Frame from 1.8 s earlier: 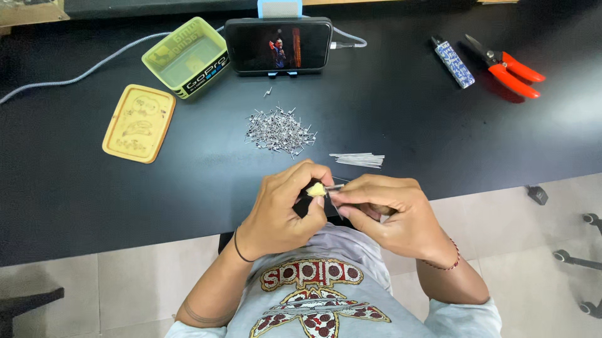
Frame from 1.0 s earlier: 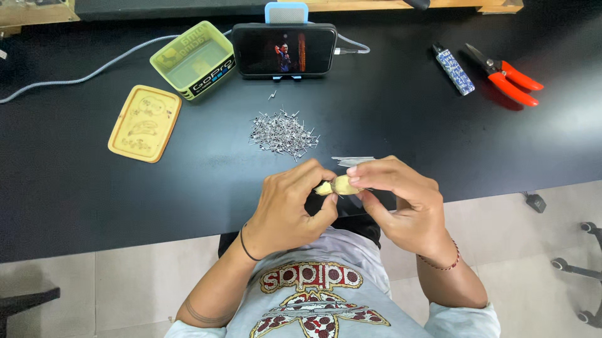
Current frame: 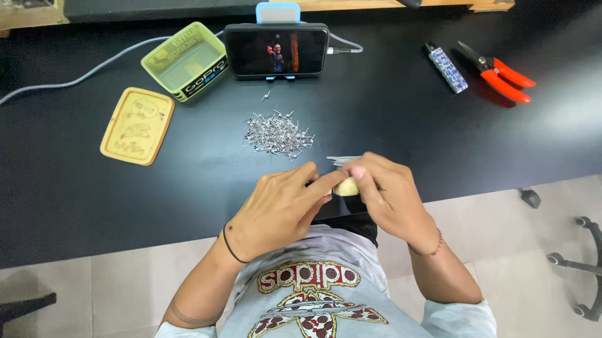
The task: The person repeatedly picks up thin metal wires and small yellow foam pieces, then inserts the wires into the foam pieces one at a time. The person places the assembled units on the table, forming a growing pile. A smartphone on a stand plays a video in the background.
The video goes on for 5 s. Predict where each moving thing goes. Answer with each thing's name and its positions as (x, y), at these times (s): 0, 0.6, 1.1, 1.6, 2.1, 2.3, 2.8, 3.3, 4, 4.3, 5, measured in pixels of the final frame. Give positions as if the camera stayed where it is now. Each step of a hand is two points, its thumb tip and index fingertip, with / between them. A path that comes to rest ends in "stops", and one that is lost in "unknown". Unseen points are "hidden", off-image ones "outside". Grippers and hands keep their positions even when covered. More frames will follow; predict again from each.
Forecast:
black-handled mandrel tool with yellow tip: (328, 192) (321, 187) (319, 186) (320, 187) (320, 186) (295, 165) (274, 152) (322, 226) (319, 207) (312, 195) (320, 194)
brown-handled winding tool with yellow head: (347, 187) (343, 180) (346, 181) (343, 182) (344, 178) (370, 164) hidden hidden hidden (362, 199) (340, 191)
thin metal wire: (344, 182) (344, 182) (344, 182) (344, 182) (344, 182) (344, 182) (329, 208) (342, 214) (335, 206) (332, 200) (332, 195)
left hand: (322, 198)/(341, 181) (319, 190)/(330, 178) (321, 195)/(314, 186) (315, 195)/(313, 186) (321, 201)/(314, 186) (307, 183)/(289, 162) (297, 168)/(267, 147) (326, 233)/(329, 220) (323, 213)/(332, 202) (320, 202)/(328, 191) (332, 201)/(332, 190)
right hand: (354, 165)/(343, 182) (349, 190)/(348, 178) (350, 184)/(347, 170) (346, 178)/(344, 182) (346, 184)/(342, 170) (371, 174)/(360, 153) (340, 217)/(343, 214) (359, 199)/(348, 202) (351, 206)/(341, 211) (359, 210)/(341, 194) (353, 193)/(348, 195)

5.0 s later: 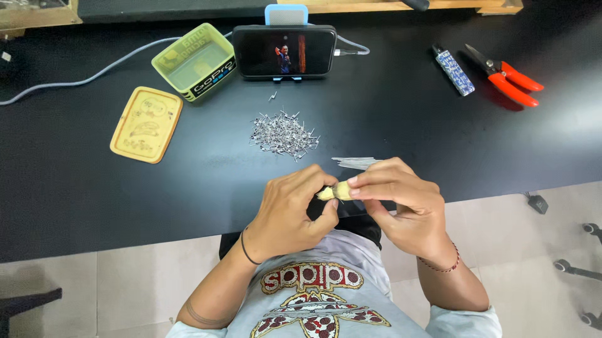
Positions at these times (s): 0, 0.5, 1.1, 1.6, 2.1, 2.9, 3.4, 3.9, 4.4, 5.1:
black-handled mandrel tool with yellow tip: (325, 193) (335, 202) (327, 192) (326, 190) (325, 190) (287, 144) (328, 215) (332, 219) (321, 191) (329, 191)
brown-handled winding tool with yellow head: (345, 191) (358, 196) (347, 188) (348, 186) (349, 185) hidden hidden hidden (372, 183) (354, 189)
thin metal wire: (337, 194) (339, 182) (334, 198) (334, 193) (334, 186) hidden hidden hidden hidden hidden
thin metal wire: hidden hidden hidden hidden hidden hidden (348, 210) (345, 217) (338, 195) (344, 207)
left hand: (336, 200)/(337, 189) (328, 205)/(347, 188) (323, 198)/(337, 184) (325, 194)/(336, 184) (323, 197)/(323, 186) (307, 170)/(285, 134) (329, 220)/(334, 207) (335, 224)/(341, 212) (329, 199)/(337, 186) (337, 199)/(340, 186)
right hand: (358, 193)/(353, 195) (368, 176)/(373, 209) (352, 198)/(355, 181) (352, 193)/(353, 183) (352, 186)/(353, 175) (369, 171)/(367, 174) (365, 199)/(356, 205) (362, 203)/(351, 209) (371, 194)/(371, 183) (355, 196)/(358, 182)

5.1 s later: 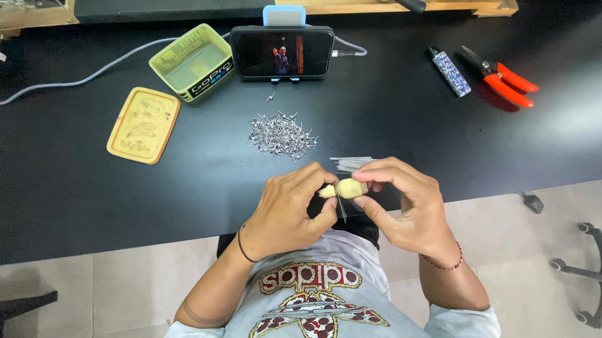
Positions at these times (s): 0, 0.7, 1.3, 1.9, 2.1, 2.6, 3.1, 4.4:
black-handled mandrel tool with yellow tip: (326, 192) (329, 192) (330, 189) (324, 184) (312, 165) (291, 145) (324, 215) (322, 188)
brown-handled winding tool with yellow head: (351, 189) (353, 190) (351, 185) (348, 179) (368, 169) (380, 188) (395, 211) (364, 180)
thin metal wire: (341, 207) (341, 191) (337, 186) (334, 180) (325, 159) hidden hidden hidden
thin metal wire: hidden hidden hidden hidden hidden (350, 172) (343, 214) (338, 191)
left hand: (334, 199)/(337, 187) (331, 199)/(337, 186) (326, 194)/(344, 179) (323, 193)/(322, 180) (309, 176)/(308, 163) (291, 154)/(291, 142) (329, 221)/(331, 208) (330, 200)/(334, 183)
right hand: (353, 196)/(355, 182) (360, 172)/(363, 200) (359, 165)/(347, 181) (350, 179)/(349, 169) (372, 170)/(360, 153) (367, 177)/(365, 177) (362, 199)/(349, 204) (364, 190)/(368, 175)

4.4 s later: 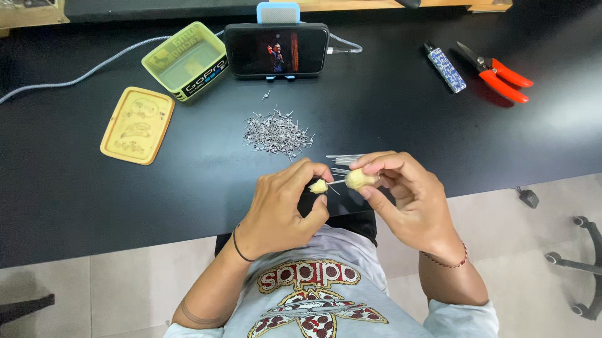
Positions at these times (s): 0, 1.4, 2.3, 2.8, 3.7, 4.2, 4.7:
black-handled mandrel tool with yellow tip: (318, 187) (328, 192) (323, 184) (317, 181) (312, 211) (322, 222) (309, 190)
brown-handled winding tool with yellow head: (360, 178) (350, 187) (346, 180) (354, 170) (393, 200) (376, 197) (360, 194)
thin metal wire: (334, 190) (332, 173) (333, 178) (327, 174) hidden hidden hidden
thin metal wire: hidden hidden hidden hidden (344, 194) (336, 215) (330, 195)
left hand: (326, 198)/(330, 182) (323, 197)/(344, 180) (323, 186)/(320, 184) (316, 194)/(315, 177) (315, 221)/(320, 201) (326, 227)/(330, 217) (317, 194)/(325, 184)
right hand: (360, 188)/(363, 172) (357, 163)/(358, 200) (353, 163)/(357, 194) (359, 174)/(354, 160) (361, 190)/(350, 191) (353, 196)/(341, 208) (361, 203)/(343, 190)

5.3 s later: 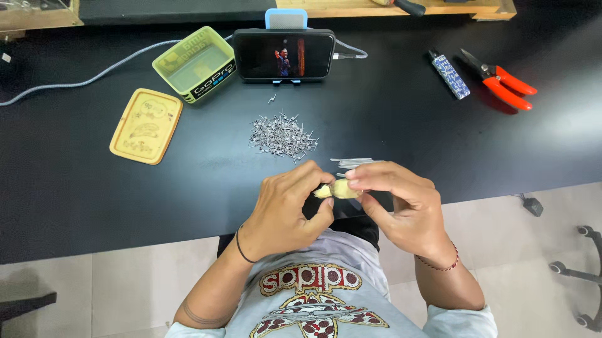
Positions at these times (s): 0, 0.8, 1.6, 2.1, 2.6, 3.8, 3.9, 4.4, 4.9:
black-handled mandrel tool with yellow tip: (322, 192) (325, 193) (325, 188) (324, 188) (275, 148) (330, 226) (330, 226) (323, 197) (322, 189)
brown-handled winding tool with yellow head: (346, 189) (347, 190) (347, 184) (349, 183) hidden hidden hidden hidden (363, 184)
thin metal wire: hidden hidden hidden hidden (348, 176) (345, 219) (345, 219) (337, 199) (338, 191)
left hand: (330, 200)/(334, 189) (326, 199)/(330, 185) (324, 193)/(333, 181) (325, 199)/(323, 183) (293, 174)/(267, 134) (334, 230)/(339, 222) (333, 230)/(338, 222) (331, 201)/(338, 191) (334, 198)/(332, 184)
right hand: (353, 194)/(349, 182) (357, 182)/(357, 189) (354, 190)/(353, 178) (354, 181)/(352, 172) (364, 183)/(364, 179) (362, 201)/(348, 209) (361, 202)/(349, 210) (350, 211)/(341, 209) (361, 195)/(364, 175)

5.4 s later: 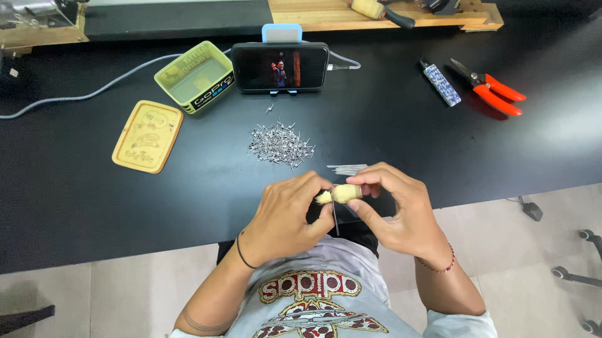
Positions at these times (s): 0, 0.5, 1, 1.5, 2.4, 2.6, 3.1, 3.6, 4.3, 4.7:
black-handled mandrel tool with yellow tip: (324, 198) (323, 197) (324, 196) (323, 193) (300, 171) (274, 152) (293, 180) (293, 190) (291, 201) (304, 210)
brown-handled winding tool with yellow head: (346, 193) (346, 193) (346, 193) (345, 189) (378, 181) hidden hidden hidden hidden (396, 204)
thin metal wire: (336, 219) (334, 212) (333, 197) (332, 190) hidden hidden hidden hidden hidden hidden
left hand: (331, 206)/(332, 194) (326, 204)/(335, 186) (326, 203)/(329, 190) (325, 199)/(327, 184) (308, 188)/(299, 161) (290, 173)/(267, 144) (309, 190)/(290, 168) (307, 200)/(291, 179) (304, 210)/(291, 191) (311, 220)/(310, 200)
right hand: (350, 198)/(348, 186) (352, 199)/(354, 188) (351, 194)/(350, 188) (353, 189)/(350, 188) (378, 182)/(363, 164) (361, 194)/(359, 188) (365, 197)/(365, 191) (363, 193)/(363, 196) (365, 196)/(365, 199) (368, 198)/(362, 190)

